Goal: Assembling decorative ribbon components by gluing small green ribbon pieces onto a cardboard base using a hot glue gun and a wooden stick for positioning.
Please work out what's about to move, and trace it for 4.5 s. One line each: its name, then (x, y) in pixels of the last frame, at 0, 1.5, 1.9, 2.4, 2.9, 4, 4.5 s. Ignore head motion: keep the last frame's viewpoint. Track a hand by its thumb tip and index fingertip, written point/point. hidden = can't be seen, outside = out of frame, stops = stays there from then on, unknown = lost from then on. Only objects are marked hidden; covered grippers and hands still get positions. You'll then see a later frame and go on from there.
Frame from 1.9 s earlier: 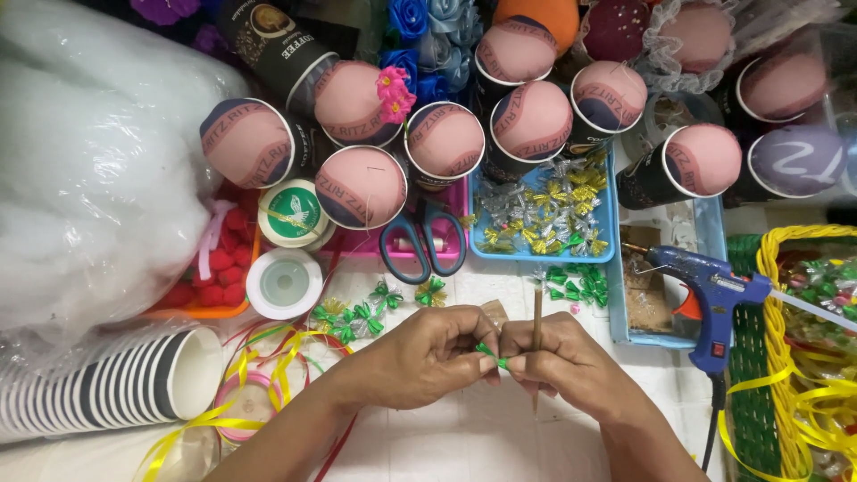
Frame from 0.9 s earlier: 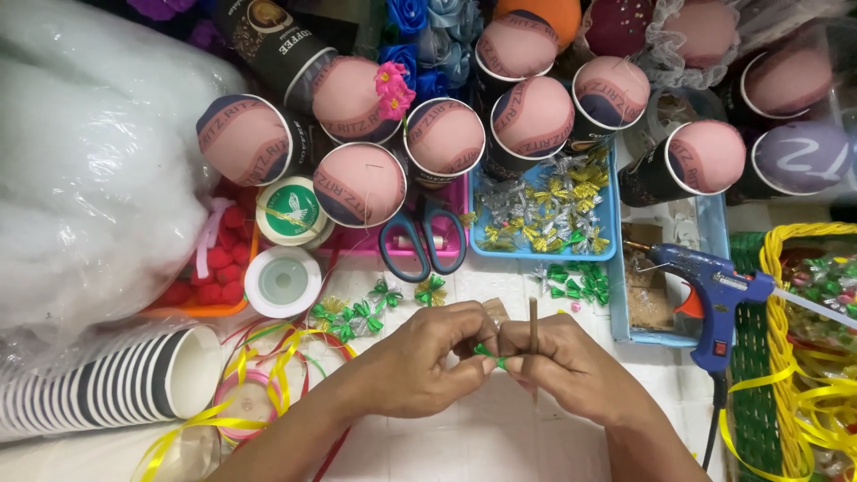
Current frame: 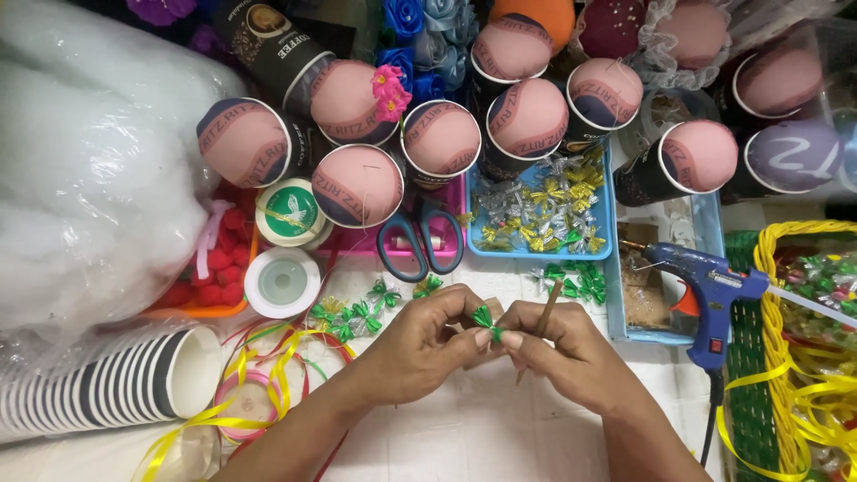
small green ribbon bow: (489, 325) (487, 325) (491, 345) (490, 345) (493, 332) (492, 328) (496, 320)
thin wooden stick: (538, 332) (540, 334) (536, 336) (532, 328) (536, 321) stops
left hand: (488, 334)/(484, 334) (489, 335)/(475, 345) (487, 357)/(474, 368) (486, 355)/(465, 366) (484, 339)/(481, 353) (478, 322)/(480, 331) (487, 335)/(485, 334)
right hand: (507, 332)/(502, 351) (508, 339)/(501, 347) (508, 346)/(513, 358) (498, 336)/(496, 340) (502, 326)/(492, 326) (504, 318)/(509, 329) (503, 314)/(510, 326)

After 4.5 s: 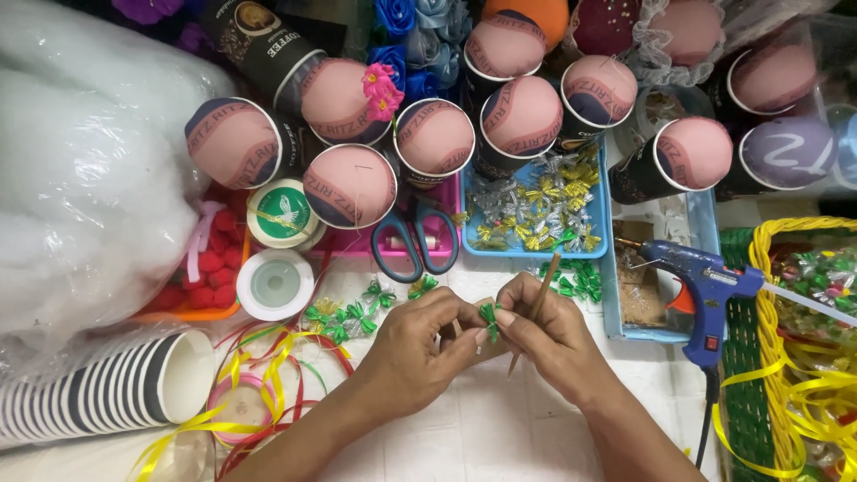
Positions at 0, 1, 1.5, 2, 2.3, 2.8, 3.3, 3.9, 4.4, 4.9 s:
small green ribbon bow: (490, 320) (460, 386) (453, 390) stops
thin wooden stick: (533, 313) (610, 340) (529, 369) stops
blue hot glue gun: (708, 281) (708, 281) (708, 281) (709, 286) (735, 294) (734, 351) (582, 362) (565, 354) stops
left hand: (481, 335)/(479, 333) (439, 378)/(438, 387) (445, 347)/(443, 337) (467, 355)/(458, 306) (462, 356)/(460, 308) (466, 354)/(454, 327) (472, 347)/(461, 328) stops
right hand: (497, 313)/(505, 325) (588, 326)/(563, 327) (692, 339)/(705, 338) (686, 316)/(721, 333) (701, 324)/(748, 294) (694, 376)/(700, 361) (589, 389)/(593, 380) (576, 378)/(594, 385) stops

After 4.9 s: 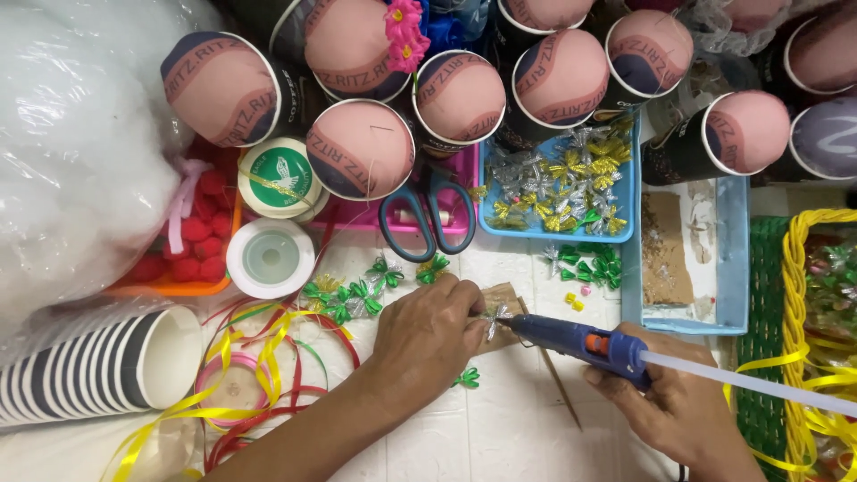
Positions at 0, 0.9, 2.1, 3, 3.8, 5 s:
small green ribbon bow: (466, 379) (466, 379) (466, 379) (466, 379) (466, 379) (505, 375)
blue hot glue gun: (591, 347) (587, 348) (791, 290) (749, 287) stops
left hand: (482, 326)/(473, 313) (482, 326)/(472, 313) (480, 328)/(472, 312) (469, 323)/(465, 312) (445, 368)/(443, 370) (496, 362)/(463, 393)
right hand: (593, 369)/(615, 379) (587, 368)/(615, 381) (769, 319)/(772, 319) (656, 348)/(653, 341) (523, 390)/(507, 370) (533, 382)/(522, 372)

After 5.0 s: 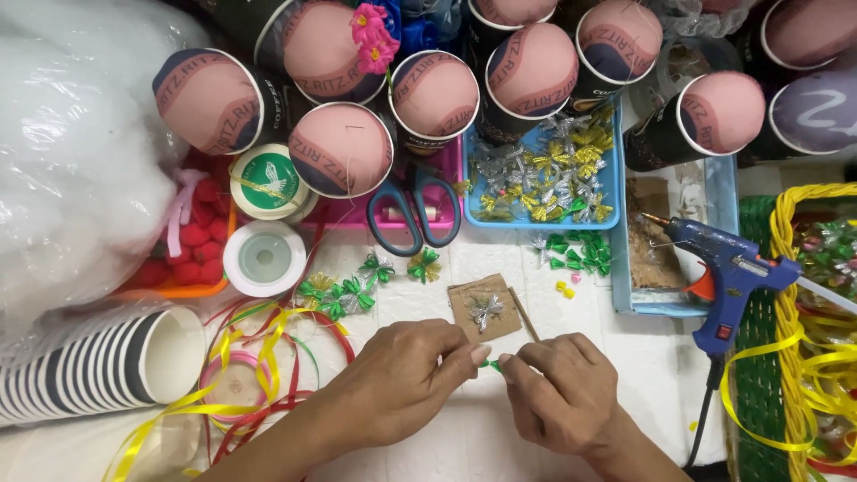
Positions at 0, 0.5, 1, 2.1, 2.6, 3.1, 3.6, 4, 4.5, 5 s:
small green ribbon bow: (490, 363) (490, 348) (499, 312) (491, 312) stops
thin wooden stick: (528, 320) (528, 320) (528, 320) hidden (533, 322) (583, 293) (541, 272) (535, 270) (532, 270) (542, 277)
left hand: (481, 350)/(451, 382) (473, 347)/(464, 350) (481, 308)/(472, 307) (474, 306)/(467, 305) stops
right hand: (519, 369)/(507, 360) (511, 350)/(505, 340) (515, 320)/(519, 325) (513, 322)/(515, 322) (545, 327)/(564, 332) (599, 293)/(597, 299) (545, 286)/(573, 271) (530, 286)/(553, 273) (526, 285)/(545, 276) (531, 287)/(549, 280)

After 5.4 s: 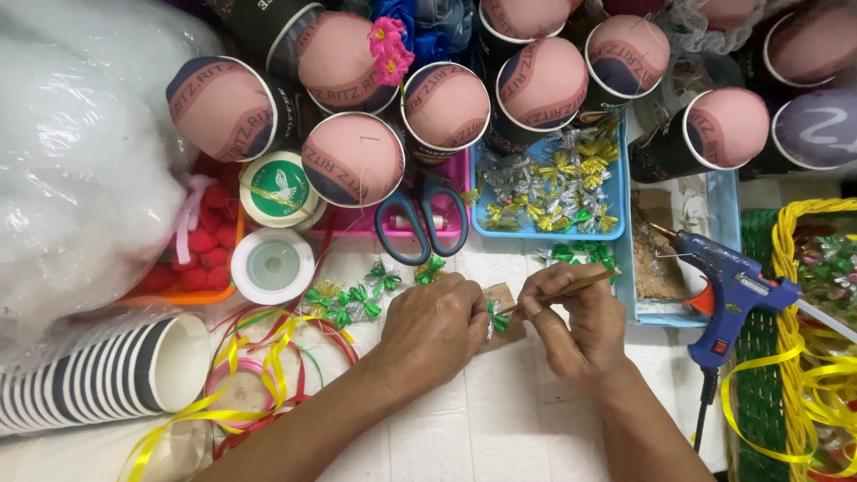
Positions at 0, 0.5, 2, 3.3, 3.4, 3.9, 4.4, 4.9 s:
small green ribbon bow: (497, 317) (497, 318) (510, 258) (521, 303) (516, 304) (489, 277) stops
thin wooden stick: (560, 292) (568, 293) (590, 197) (636, 239) (647, 239) outside (571, 249) (553, 250)
small brown cardboard square: (497, 317) (497, 317) (498, 282) (503, 275) (503, 274) (495, 279) stops
small silver ribbon bow: (494, 317) (494, 318) (510, 259) (513, 302) (513, 306) (489, 278) stops
left hand: (477, 311)/(473, 318) (476, 312)/(472, 318) (485, 303)/(489, 263) (503, 295)/(500, 289) (497, 289)/(494, 288) (469, 272)/(468, 269) stops
right hand: (532, 297)/(550, 293) (540, 299)/(559, 295) (558, 211)/(576, 199) (596, 250)/(618, 241) (608, 249)/(636, 239) outside (540, 255)/(557, 251) (533, 257)/(542, 257)

